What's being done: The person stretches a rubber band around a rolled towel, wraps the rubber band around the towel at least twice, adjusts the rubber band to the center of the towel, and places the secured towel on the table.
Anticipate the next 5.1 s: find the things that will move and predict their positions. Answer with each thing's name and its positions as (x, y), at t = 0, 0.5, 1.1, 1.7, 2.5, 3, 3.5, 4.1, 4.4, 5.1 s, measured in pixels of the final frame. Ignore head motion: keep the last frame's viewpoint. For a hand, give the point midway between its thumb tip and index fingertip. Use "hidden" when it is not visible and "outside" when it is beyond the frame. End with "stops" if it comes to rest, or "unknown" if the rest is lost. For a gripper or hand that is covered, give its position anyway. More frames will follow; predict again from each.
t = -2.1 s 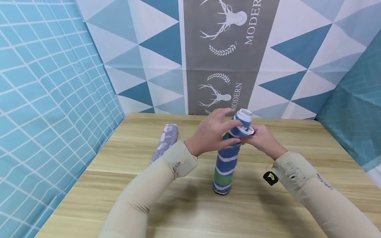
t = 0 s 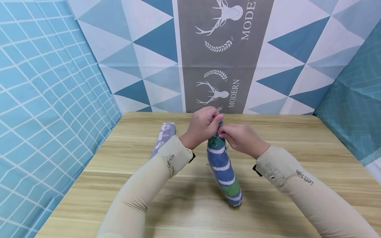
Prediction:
blue and green striped rolled towel: (221, 165) (221, 168) (223, 168) (219, 159) (226, 156) (226, 151) (223, 154) (222, 157) stops
thin rubber band: (217, 137) (217, 139) (215, 143) (210, 137) (215, 140) (215, 137) (209, 138) (211, 141) (211, 142) (213, 139)
left hand: (217, 118) (215, 121) (209, 133) (202, 123) (209, 126) (207, 134) (200, 132) (205, 130) (205, 129) (204, 126)
right hand: (216, 134) (220, 137) (217, 140) (216, 141) (212, 132) (206, 127) (209, 140) (212, 141) (212, 141) (218, 146)

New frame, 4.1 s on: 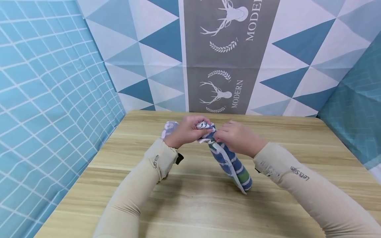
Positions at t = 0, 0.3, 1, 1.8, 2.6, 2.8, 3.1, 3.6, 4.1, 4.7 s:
blue and green striped rolled towel: (225, 156) (225, 157) (225, 158) (228, 159) (229, 155) (228, 157) (218, 162) (222, 170) (225, 165) (223, 163)
thin rubber band: (214, 140) (214, 141) (217, 139) (217, 143) (225, 138) (222, 140) (214, 140) (215, 148) (215, 144) (213, 142)
right hand: (215, 140) (216, 140) (220, 145) (218, 148) (228, 147) (225, 148) (219, 154) (219, 149) (216, 146) (215, 142)

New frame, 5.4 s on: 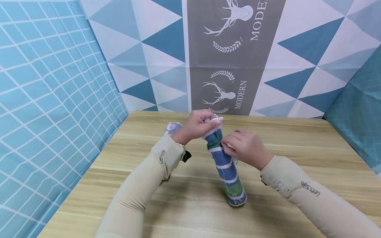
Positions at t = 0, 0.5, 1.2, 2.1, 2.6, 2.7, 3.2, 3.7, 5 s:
blue and green striped rolled towel: (224, 163) (225, 161) (226, 161) (230, 174) (229, 164) (228, 163) (230, 176) (236, 161) (222, 157)
thin rubber band: (216, 143) (217, 143) (217, 143) (220, 155) (226, 151) (227, 147) (224, 151) (227, 148) (220, 146)
left hand: (215, 125) (217, 125) (217, 126) (215, 130) (215, 123) (218, 121) (218, 137) (210, 140) (204, 125)
right hand: (220, 143) (220, 142) (220, 141) (225, 164) (230, 159) (233, 156) (228, 159) (222, 151) (224, 152)

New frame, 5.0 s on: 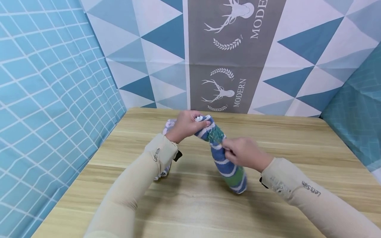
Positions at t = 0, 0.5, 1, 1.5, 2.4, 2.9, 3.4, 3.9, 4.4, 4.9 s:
blue and green striped rolled towel: (221, 155) (221, 151) (222, 148) (224, 142) (223, 150) (224, 153) (226, 154) (229, 164) (225, 162) (224, 161)
thin rubber band: (219, 143) (217, 139) (219, 136) (221, 133) (219, 140) (220, 142) (222, 145) (225, 150) (222, 149) (221, 147)
left hand: (203, 123) (204, 122) (210, 118) (206, 112) (212, 124) (214, 127) (216, 128) (219, 132) (211, 129) (209, 128)
right hand: (224, 149) (219, 139) (218, 140) (218, 137) (217, 137) (219, 140) (222, 143) (227, 151) (225, 153) (223, 159)

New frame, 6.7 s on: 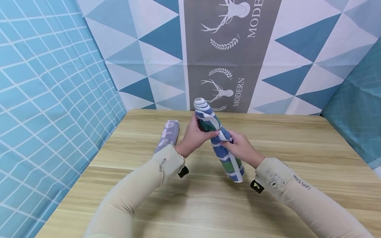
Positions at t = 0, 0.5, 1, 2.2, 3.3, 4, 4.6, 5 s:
blue and green striped rolled towel: (220, 140) (216, 145) (217, 156) (220, 151) (219, 137) (224, 140) (215, 158) (216, 159)
thin rubber band: (218, 134) (214, 139) (216, 147) (219, 145) (218, 135) (221, 134) (209, 150) (210, 153)
left hand: (210, 121) (210, 129) (214, 134) (214, 125) (205, 113) (211, 127) (202, 143) (204, 148)
right hand: (218, 138) (218, 138) (218, 144) (222, 142) (216, 140) (223, 135) (209, 152) (210, 153)

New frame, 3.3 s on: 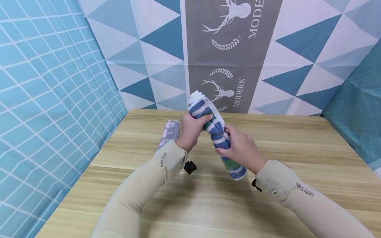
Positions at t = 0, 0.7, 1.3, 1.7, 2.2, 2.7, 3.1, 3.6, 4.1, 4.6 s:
blue and green striped rolled towel: (220, 137) (225, 140) (216, 157) (216, 159) (218, 158) (219, 145) (217, 134) (219, 124) (223, 120) (222, 122)
thin rubber band: (219, 135) (222, 134) (210, 150) (210, 153) (212, 152) (214, 143) (212, 132) (217, 124) (223, 120) (222, 122)
left hand: (206, 113) (211, 127) (202, 142) (204, 148) (205, 147) (201, 134) (196, 123) (190, 118) (190, 117) (192, 120)
right hand: (217, 139) (224, 135) (210, 152) (210, 153) (213, 153) (217, 145) (229, 142) (251, 127) (255, 123) (250, 124)

